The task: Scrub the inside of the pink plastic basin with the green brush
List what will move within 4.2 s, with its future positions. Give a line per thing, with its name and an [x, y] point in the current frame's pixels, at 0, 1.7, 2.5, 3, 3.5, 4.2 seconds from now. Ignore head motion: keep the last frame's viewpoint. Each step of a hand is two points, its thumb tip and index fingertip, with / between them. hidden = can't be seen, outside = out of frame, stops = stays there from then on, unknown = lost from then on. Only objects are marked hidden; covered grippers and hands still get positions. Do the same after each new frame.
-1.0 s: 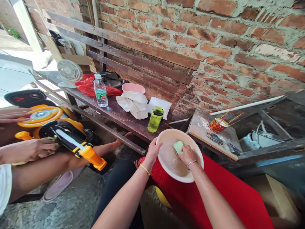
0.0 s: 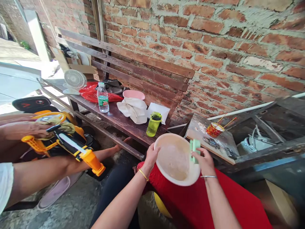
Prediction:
pale pink plastic basin: [177, 159] [177, 160] [177, 158] [182, 150] [181, 149] [178, 148]
green scrub brush: [195, 150] [226, 194] [223, 194] [178, 183] [181, 181] [194, 174]
left hand: [162, 147]/[161, 144] [162, 152]/[159, 149] [162, 164]/[160, 151] [166, 159]/[164, 144] [165, 158]/[163, 143] [164, 157]/[161, 143]
right hand: [193, 152]/[196, 150] [224, 191]/[225, 195] [220, 195]/[220, 193] [175, 190]/[176, 181] [177, 182]/[178, 175] [189, 175]/[191, 173]

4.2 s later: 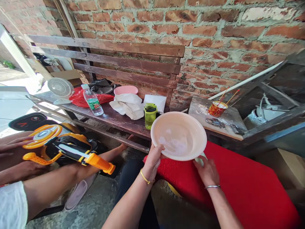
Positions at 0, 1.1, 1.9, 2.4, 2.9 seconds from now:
pale pink plastic basin: [179, 136] [179, 138] [181, 137] [181, 143] [184, 144]
green scrub brush: [201, 158] [200, 177] [179, 172] [216, 182] [178, 177]
left hand: [165, 149]/[161, 135] [166, 150]/[161, 136] [166, 149]/[163, 137] [166, 152]/[162, 140] [169, 153]/[166, 139]
right hand: [195, 160]/[197, 157] [197, 183]/[198, 177] [176, 178]/[178, 173] [212, 183]/[213, 180] [174, 186]/[175, 179]

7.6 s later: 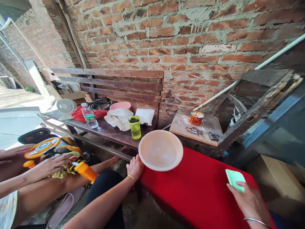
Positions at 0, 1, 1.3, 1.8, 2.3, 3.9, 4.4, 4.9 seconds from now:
green scrub brush: [236, 180] [277, 193] [201, 170] [269, 206] [272, 194] hidden hidden [262, 193]
right hand: [233, 183]/[235, 184] [270, 191]/[273, 196] [203, 178]/[202, 174] [271, 202]/[266, 202] [261, 193]/[265, 194] unknown

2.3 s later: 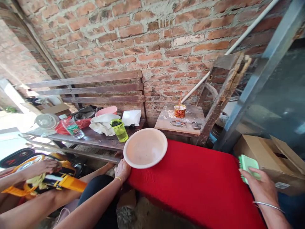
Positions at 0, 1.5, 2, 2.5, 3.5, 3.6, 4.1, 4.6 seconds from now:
green scrub brush: [249, 168] hidden hidden [242, 169] [227, 170] [247, 179] [194, 182] [276, 212]

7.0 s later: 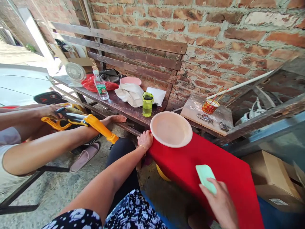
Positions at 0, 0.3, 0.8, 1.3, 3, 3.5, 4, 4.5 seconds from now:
green scrub brush: [206, 177] [169, 157] [187, 154] hidden outside outside outside outside
right hand: [204, 186]/[207, 182] [171, 165]/[170, 160] [185, 160]/[188, 158] unknown

